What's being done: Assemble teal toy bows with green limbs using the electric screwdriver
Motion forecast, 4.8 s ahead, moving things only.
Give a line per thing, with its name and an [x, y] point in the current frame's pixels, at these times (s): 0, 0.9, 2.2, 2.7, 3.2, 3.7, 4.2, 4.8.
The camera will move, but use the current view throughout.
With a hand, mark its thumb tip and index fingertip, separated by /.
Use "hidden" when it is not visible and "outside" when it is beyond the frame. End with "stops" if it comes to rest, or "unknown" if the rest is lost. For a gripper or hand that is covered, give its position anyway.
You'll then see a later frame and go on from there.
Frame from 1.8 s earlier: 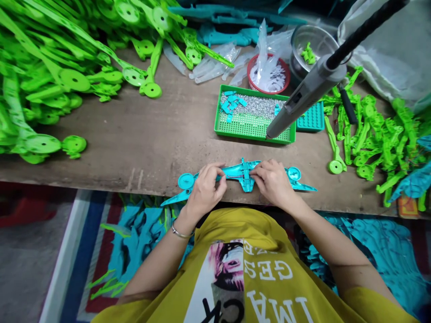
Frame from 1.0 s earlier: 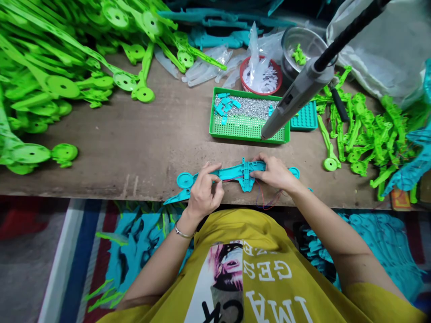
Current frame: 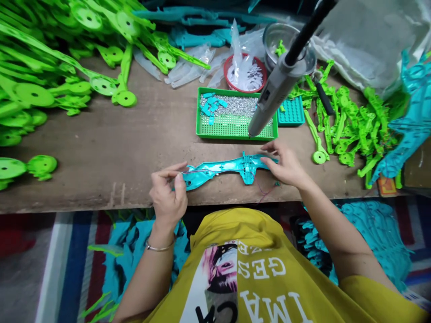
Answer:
teal toy bow body with wires: [242, 166] [248, 170] [247, 169] [248, 173] [253, 178] [258, 176] [261, 177] [261, 176]
green bow limb with disc end: [77, 66] [77, 66] [77, 66] [77, 66] [77, 66] [77, 66] [77, 66] [132, 83]
left hand: [182, 175]/[178, 175] [166, 164]/[157, 170] [156, 167]/[151, 173] [151, 172]/[150, 178] [174, 179]/[179, 180] [99, 146]/[100, 143] [90, 84]/[70, 71] [145, 101]/[141, 90]
right hand: [265, 160]/[263, 153] [269, 169]/[269, 172] [267, 172]/[263, 175] [269, 172]/[263, 168] [185, 181]/[185, 178] [234, 165]/[236, 164] [230, 167]/[232, 167] [230, 167]/[231, 167]

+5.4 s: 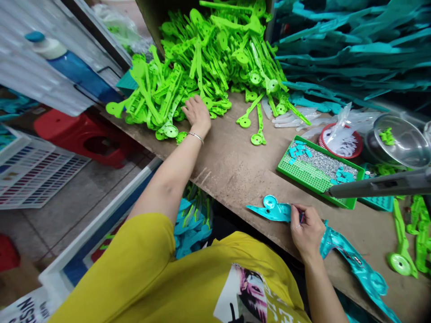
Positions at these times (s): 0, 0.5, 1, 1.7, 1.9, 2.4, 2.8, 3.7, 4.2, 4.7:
green bow limb with disc end: hidden hidden hidden hidden hidden hidden [135, 101] [234, 152] [237, 177] [242, 180]
green bow limb with disc end: [199, 65] [199, 65] [216, 89] [237, 119] [245, 110] [254, 118] stops
left hand: [205, 92]/[208, 101] [203, 103]/[195, 90] unknown

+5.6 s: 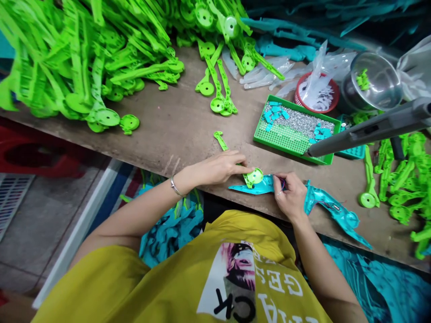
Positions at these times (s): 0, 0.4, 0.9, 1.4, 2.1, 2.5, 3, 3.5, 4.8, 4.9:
green bow limb with disc end: [232, 157] [236, 155] [236, 159] [233, 159] [236, 165] [234, 165] stops
left hand: [239, 170]/[255, 173] [240, 167]/[256, 171] [244, 181]/[255, 176] [243, 195]/[255, 173] [246, 206]/[259, 189] [240, 179]/[238, 174] [235, 173]/[237, 176] [234, 173]/[235, 170] [240, 170]/[231, 168] [240, 171]/[230, 168]
right hand: [276, 177]/[274, 178] [276, 177]/[274, 177] [276, 177]/[274, 178] [276, 176]/[274, 178] [263, 171]/[260, 173] [246, 172]/[245, 176] [237, 172]/[238, 172] [237, 167]/[241, 171] [241, 172]/[243, 173] [242, 173]/[242, 172]

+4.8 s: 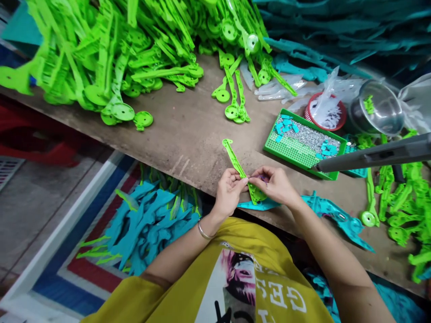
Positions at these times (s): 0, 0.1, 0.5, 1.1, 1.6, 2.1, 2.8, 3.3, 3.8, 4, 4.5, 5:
left hand: [250, 178]/[239, 175] [250, 179]/[239, 175] [248, 181]/[241, 173] [247, 182]/[241, 172] [241, 176]/[236, 165] [243, 172]/[234, 165] [243, 173]/[235, 161] [242, 172]/[234, 164] [242, 173]/[233, 165] [241, 173]/[233, 166] [242, 173]/[235, 160] [241, 175]/[235, 161]
right hand: [249, 180]/[251, 181] [250, 181]/[250, 180] [252, 186]/[243, 179] [249, 184]/[232, 170] [247, 169]/[241, 171] [241, 171]/[232, 172] [234, 163]/[227, 165] [234, 163]/[228, 161] [235, 162]/[229, 159] [237, 164]/[228, 161] [236, 161]/[227, 160] [237, 165]/[230, 166]

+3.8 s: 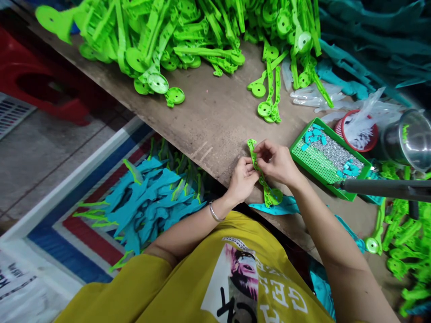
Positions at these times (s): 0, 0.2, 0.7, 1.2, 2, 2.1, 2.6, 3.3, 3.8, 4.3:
teal toy bow body with wires: [288, 206] [288, 206] [288, 206] [288, 206] [288, 206] [288, 206] [331, 218] stops
left hand: [264, 172]/[256, 162] [263, 172]/[255, 163] [264, 173]/[259, 158] [263, 174]/[259, 159] [268, 174]/[256, 163] [269, 178]/[257, 162] [271, 183]/[255, 162] stops
right hand: [261, 160]/[255, 155] [262, 163]/[254, 157] [262, 160]/[253, 156] [261, 163]/[253, 162] [274, 188]/[270, 179] [270, 197]/[267, 187] [270, 197]/[267, 196] [268, 195]/[263, 188] [272, 196]/[269, 195] [269, 194]/[267, 195]

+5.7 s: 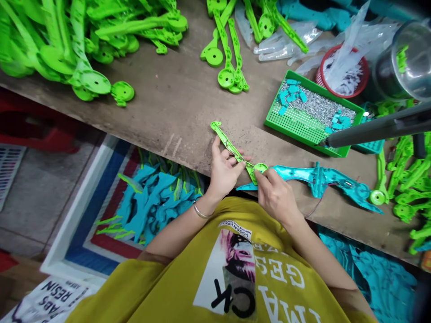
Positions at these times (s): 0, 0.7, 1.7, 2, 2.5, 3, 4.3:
teal toy bow body with wires: [315, 178] [319, 177] [320, 177] [321, 176] [327, 175] [330, 175] [332, 181]
green bow limb with disc end: [235, 151] [238, 152] [237, 151] [236, 151] [237, 150] [236, 150] [244, 152]
left hand: [250, 162]/[223, 134] [261, 190]/[264, 173] [259, 187]/[267, 170] [260, 186]/[266, 170] [261, 186]/[267, 170] [261, 185]/[268, 170] [269, 179]/[271, 173]
right hand: [260, 180]/[253, 174] [269, 174]/[264, 176] [274, 167]/[272, 171] [278, 167]/[274, 170] [285, 169]/[275, 171] [286, 170]/[276, 171] [283, 169]/[280, 170]

